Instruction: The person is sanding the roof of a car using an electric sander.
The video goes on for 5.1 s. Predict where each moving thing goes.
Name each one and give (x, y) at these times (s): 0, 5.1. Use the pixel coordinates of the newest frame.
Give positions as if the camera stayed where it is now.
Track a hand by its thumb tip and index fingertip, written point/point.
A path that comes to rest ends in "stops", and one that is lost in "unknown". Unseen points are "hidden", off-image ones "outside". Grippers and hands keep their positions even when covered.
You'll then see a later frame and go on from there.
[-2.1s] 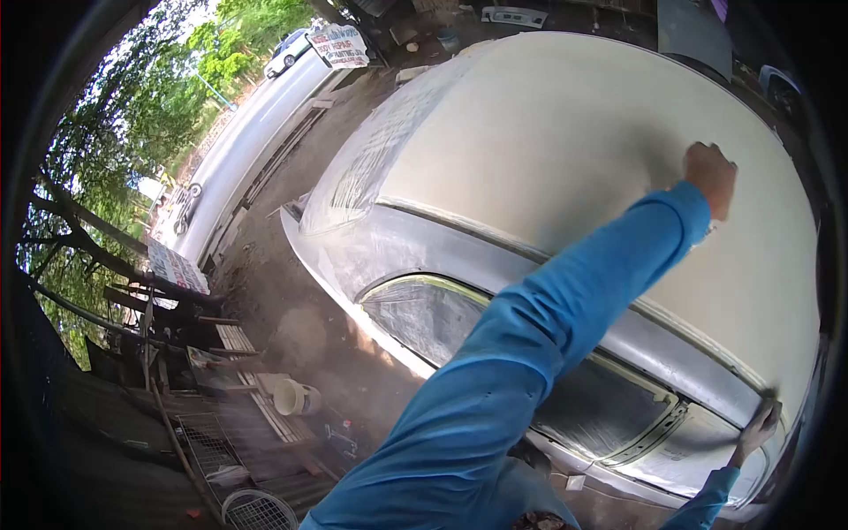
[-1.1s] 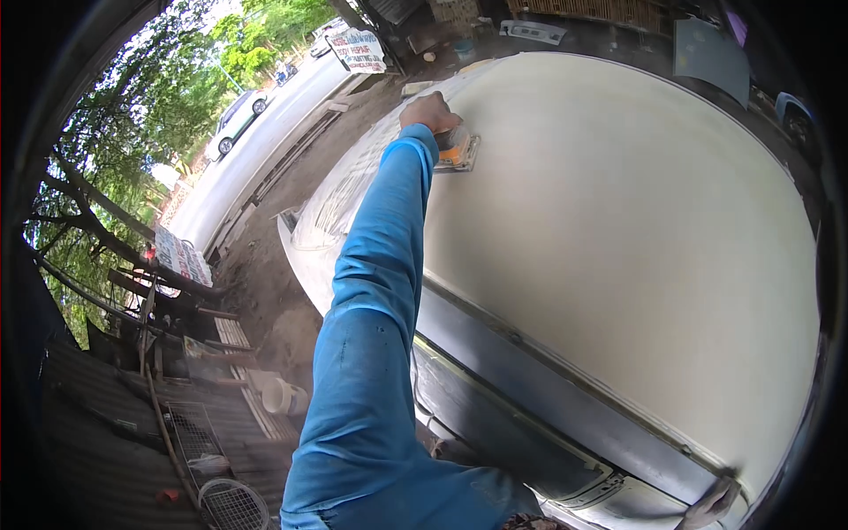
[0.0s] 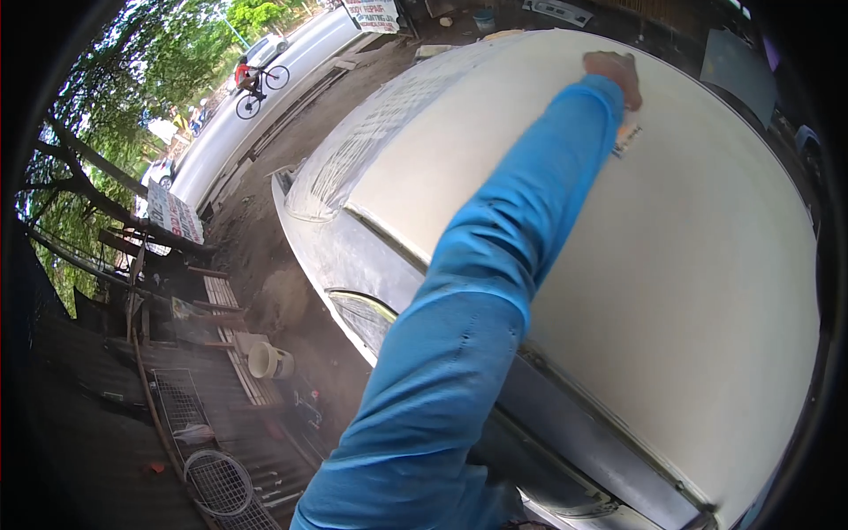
orange and grey electric sander: (625, 117) (622, 46)
left hand: (633, 106)/(621, 71) (637, 35)/(621, 15)

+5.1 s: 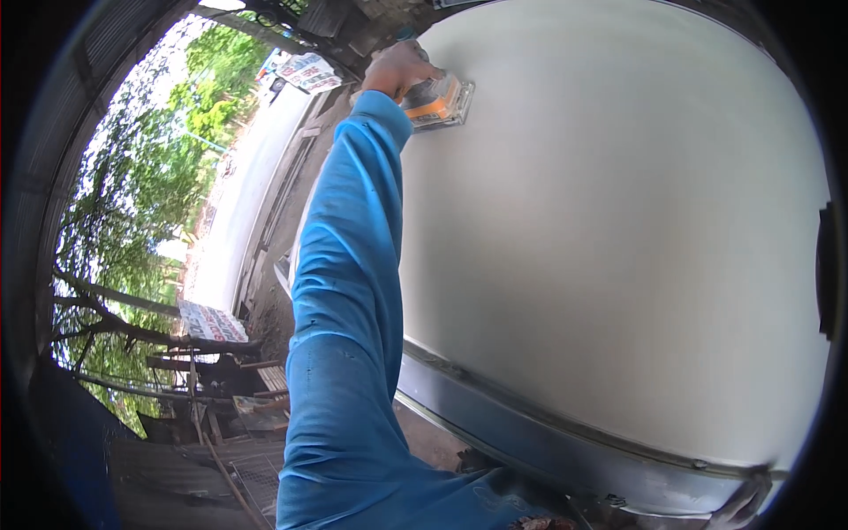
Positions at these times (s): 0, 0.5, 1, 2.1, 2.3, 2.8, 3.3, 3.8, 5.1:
orange and grey electric sander: (432, 98) (569, 77) (701, 121) (483, 83) (439, 96) (499, 88) (618, 106) (685, 135) (656, 147)
left hand: (436, 76)/(419, 58) (586, 56)/(569, 21) (706, 104)/(715, 79) (498, 63)/(482, 38) (448, 72)/(433, 56) (511, 65)/(495, 38) (641, 79)/(622, 42) (708, 112)/(701, 66) (675, 122)/(670, 63)
right hand: (758, 481)/(762, 477) (737, 496)/(738, 489) (735, 494)/(735, 488) (739, 497)/(740, 489) (733, 501)/(738, 493) (741, 492)/(741, 485) (739, 495)/(737, 488) (738, 486)/(735, 483) (736, 484)/(735, 481)

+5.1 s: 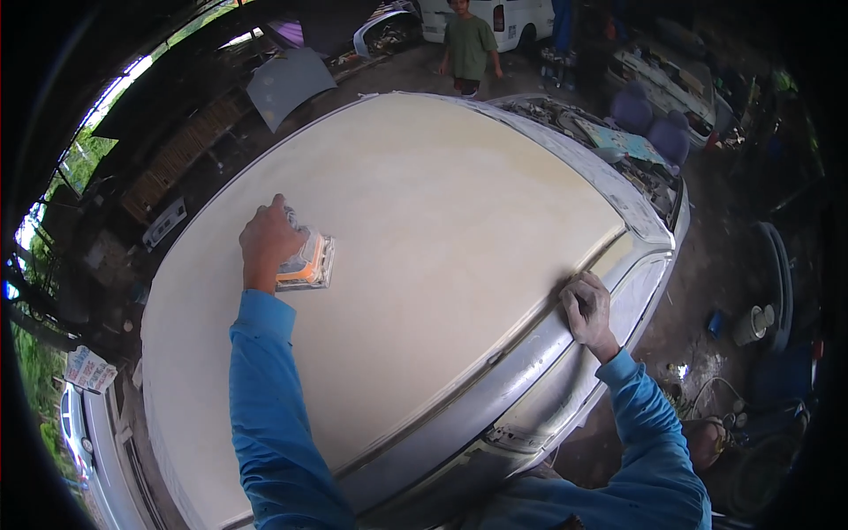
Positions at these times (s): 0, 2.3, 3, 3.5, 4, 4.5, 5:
orange and grey electric sander: (302, 257) (219, 330) (181, 421) (304, 311) (305, 311) (218, 313) (184, 318)
black power cord: hidden (287, 465) outside (324, 516) (350, 473) (313, 513) (330, 461)
left hand: (299, 233)/(278, 200) (211, 305)/(189, 290) (167, 400)/(150, 397) (295, 286)/(266, 252) (296, 285)/(271, 251) (209, 289)/(189, 262) (177, 290)/(167, 281)
right hand: (569, 296)/(567, 297) (570, 291)/(567, 293) (571, 284)/(570, 290) (569, 282)/(569, 286) (572, 282)/(570, 286) (586, 282)/(582, 286) (590, 284)/(586, 286)

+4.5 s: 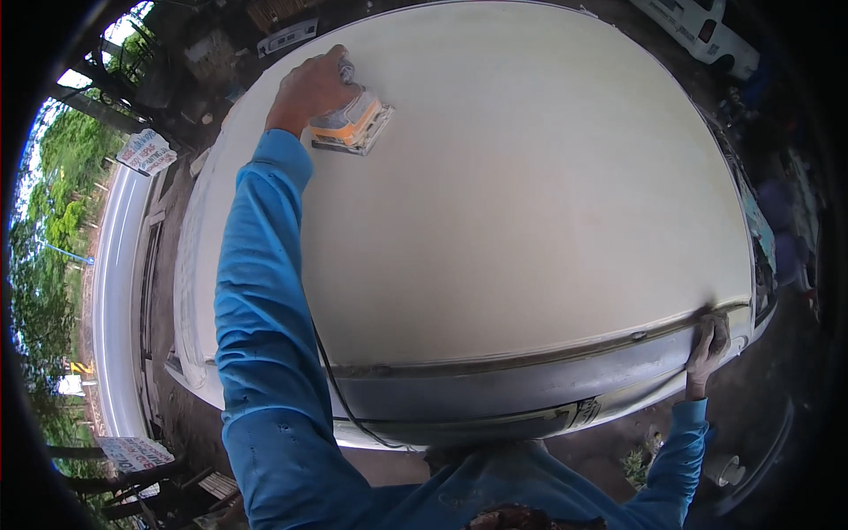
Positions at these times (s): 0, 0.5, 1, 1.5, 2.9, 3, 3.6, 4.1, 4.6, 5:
orange and grey electric sander: (348, 119) (294, 112) (526, 115) (652, 206) (528, 88) (577, 91) (436, 222) (501, 69) (470, 183) (463, 90)
black power cord: (334, 384) (390, 338) (449, 288) (613, 371) (589, 319) (612, 330) (519, 396) (549, 383) (533, 413) (533, 391)
left hand: (354, 88)/(341, 52) (304, 79)/(294, 67) (549, 73)/(535, 34) (302, 275)/(288, 240) (262, 359)/(245, 343) (262, 359)/(244, 344) (257, 364)/(244, 356) (466, 458)/(454, 450) (501, 451)/(492, 439) (503, 443)/(496, 436)
right hand: (711, 322)/(703, 321) (713, 325)/(705, 324) (684, 300)/(706, 271) (637, 235)/(709, 187) (510, 89)/(527, 78) (564, 87)/(579, 76) (426, 247)/(425, 207) (495, 77)/(494, 69) (493, 217)/(462, 198) (472, 90)/(459, 76)

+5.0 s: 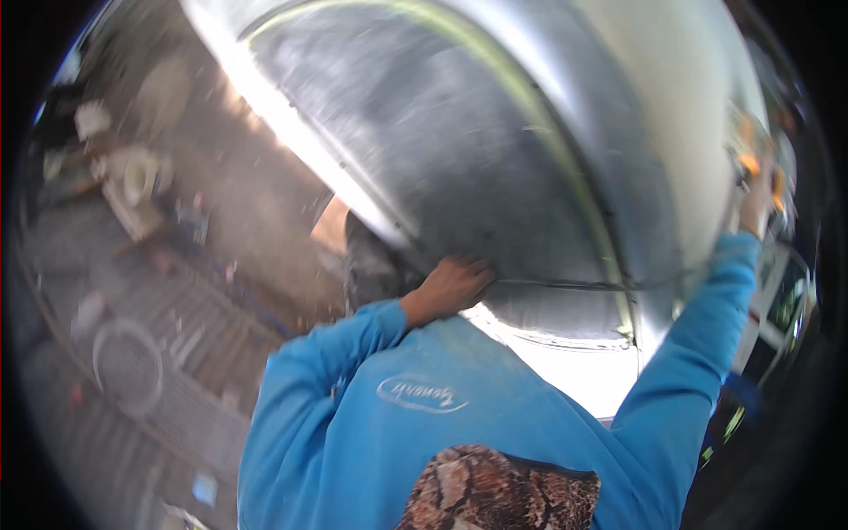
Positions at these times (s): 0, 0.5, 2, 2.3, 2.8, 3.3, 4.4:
orange and grey electric sander: (755, 156) (739, 133) (722, 115) (727, 91) (693, 69) (688, 77) (737, 172)
black power cord: (576, 285) (451, 217) (479, 292) (478, 301) (478, 310) (476, 311) (552, 279)
left hand: (486, 290)/(488, 278) (325, 229)/(323, 226) (356, 332)/(352, 339) (337, 351)/(334, 357) (328, 375)/(323, 380) (325, 373)/(323, 385) (328, 270)/(318, 265)
right hand: (760, 168)/(760, 153) (741, 141)/(744, 127) (749, 130)/(745, 110) (745, 101)/(739, 80) (707, 84)/(702, 53) (710, 92)/(702, 63) (736, 165)/(733, 156)

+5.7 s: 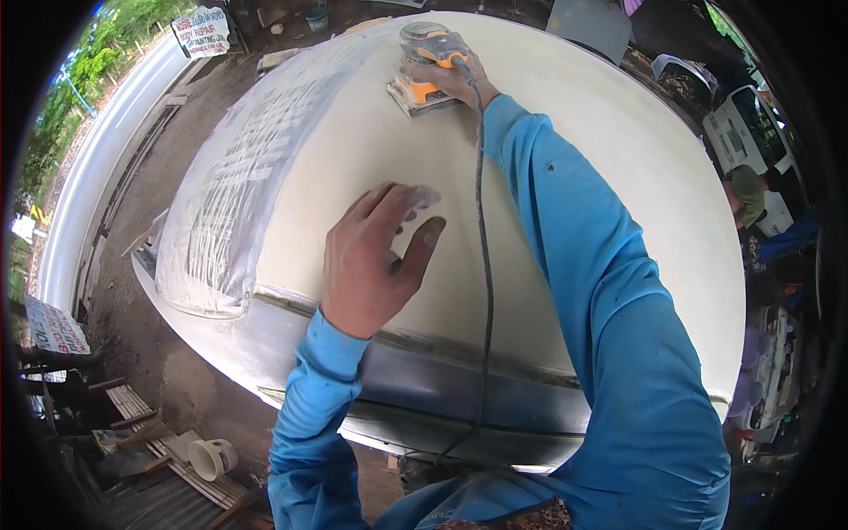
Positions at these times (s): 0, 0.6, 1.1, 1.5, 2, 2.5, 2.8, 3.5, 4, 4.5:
orange and grey electric sander: (427, 66) (640, 148) (640, 289) (609, 186) (563, 87) (631, 191) (667, 305) (616, 125) (621, 127) (690, 287)
black power cord: (486, 278) (579, 328) (590, 437) (529, 394) (421, 441) (545, 408) (638, 438) (497, 412) (499, 416) (655, 426)
left hand: (421, 223)/(425, 197) (607, 181)/(608, 146) (635, 285)/(660, 240) (623, 170)/(628, 135) (589, 77)/(579, 54) (644, 181)/(646, 146) (668, 290)/(690, 256) (637, 119)/(631, 89) (641, 119)/(638, 93) (691, 278)/(709, 246)
right hand: (404, 70)/(422, 51) (626, 141)/(624, 127) (669, 308)/(683, 271) (669, 327)/(682, 301) (659, 341)/(667, 310) (659, 325)/(672, 292) (658, 327)/(669, 292) (662, 333)/(673, 302) (667, 324)/(677, 292) (668, 306)/(682, 276)

